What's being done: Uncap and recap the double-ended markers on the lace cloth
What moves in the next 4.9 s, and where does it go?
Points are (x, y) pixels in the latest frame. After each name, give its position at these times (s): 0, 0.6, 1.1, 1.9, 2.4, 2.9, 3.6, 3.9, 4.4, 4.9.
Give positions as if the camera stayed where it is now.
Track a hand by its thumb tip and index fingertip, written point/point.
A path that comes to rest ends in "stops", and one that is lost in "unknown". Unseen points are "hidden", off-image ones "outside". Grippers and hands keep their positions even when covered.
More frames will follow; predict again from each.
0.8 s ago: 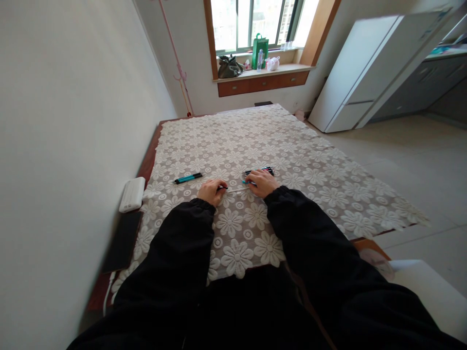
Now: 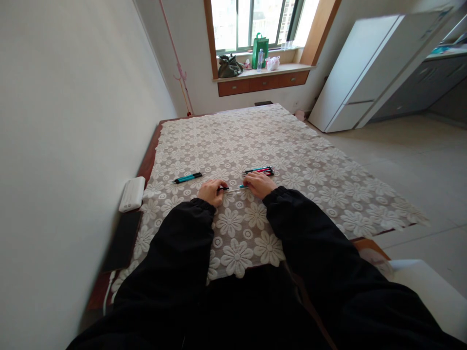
left hand: (221, 192)/(227, 188) (230, 195)/(230, 193) (229, 195)/(228, 194) (223, 190)/(225, 189) (229, 195)/(228, 194) (225, 191)/(225, 192) (229, 193)/(228, 192) (227, 191)/(226, 191) stops
right hand: (248, 184)/(244, 187) (242, 191)/(240, 192) (241, 192)/(240, 193) (246, 185)/(244, 186) (245, 188)/(244, 188) (246, 187)/(245, 188) (241, 188)/(240, 189) (241, 188)/(240, 187) (240, 195)/(241, 193) (244, 183)/(243, 183)

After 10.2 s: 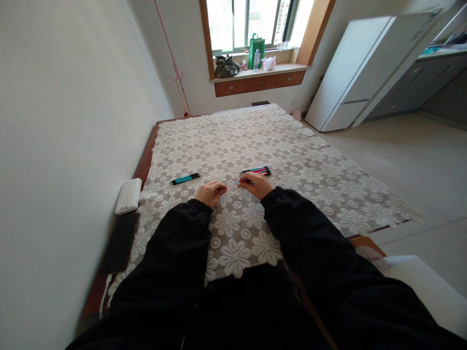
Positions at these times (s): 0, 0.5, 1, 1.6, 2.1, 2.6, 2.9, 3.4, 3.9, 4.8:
right hand: (237, 184)/(240, 184) (236, 185)/(240, 184) (236, 186)/(239, 185) (236, 186)/(238, 184) (237, 185)/(238, 184) (237, 189)/(235, 182) (240, 185)/(236, 177) (237, 195)/(239, 193) (238, 194)/(238, 192) (238, 192)/(238, 192)

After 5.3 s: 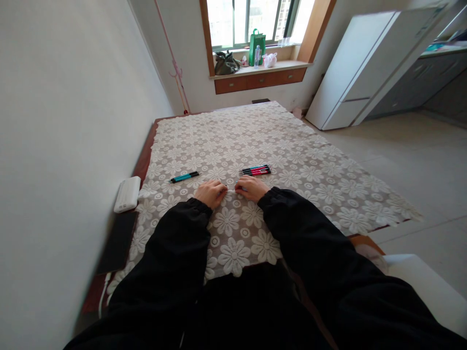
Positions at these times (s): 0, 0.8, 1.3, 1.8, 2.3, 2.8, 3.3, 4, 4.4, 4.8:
right hand: (236, 191)/(235, 191) (236, 192)/(234, 193) (236, 190)/(234, 189) (235, 191)/(233, 190) (243, 180)/(238, 179) (241, 185)/(240, 184) (240, 186)/(237, 185) stops

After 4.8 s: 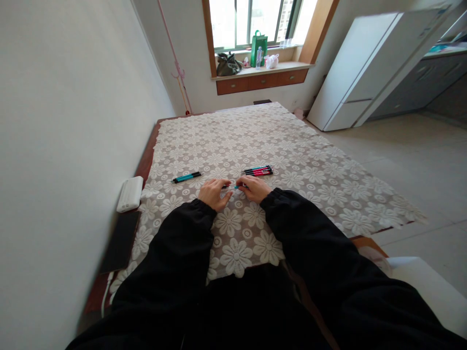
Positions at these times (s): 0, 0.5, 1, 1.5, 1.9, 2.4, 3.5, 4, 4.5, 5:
left hand: (231, 193)/(230, 185) (228, 189)/(229, 189) (229, 190)/(228, 183) (222, 188)/(223, 183) (226, 188)/(226, 188) stops

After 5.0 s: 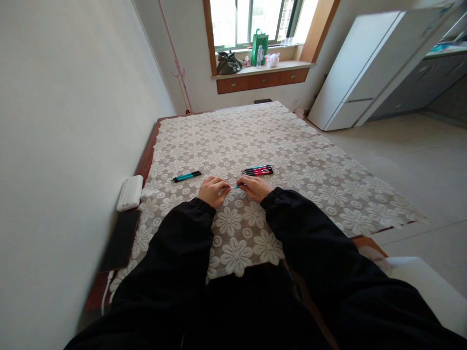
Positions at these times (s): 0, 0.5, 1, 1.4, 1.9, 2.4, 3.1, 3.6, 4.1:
left hand: (229, 189)/(230, 188) (231, 189)/(230, 189) (231, 189)/(230, 189) (230, 189)/(230, 189) (230, 189)/(228, 191) (229, 188)/(228, 190) (232, 189)/(230, 190) (225, 189)/(226, 176) (218, 184)/(220, 180)

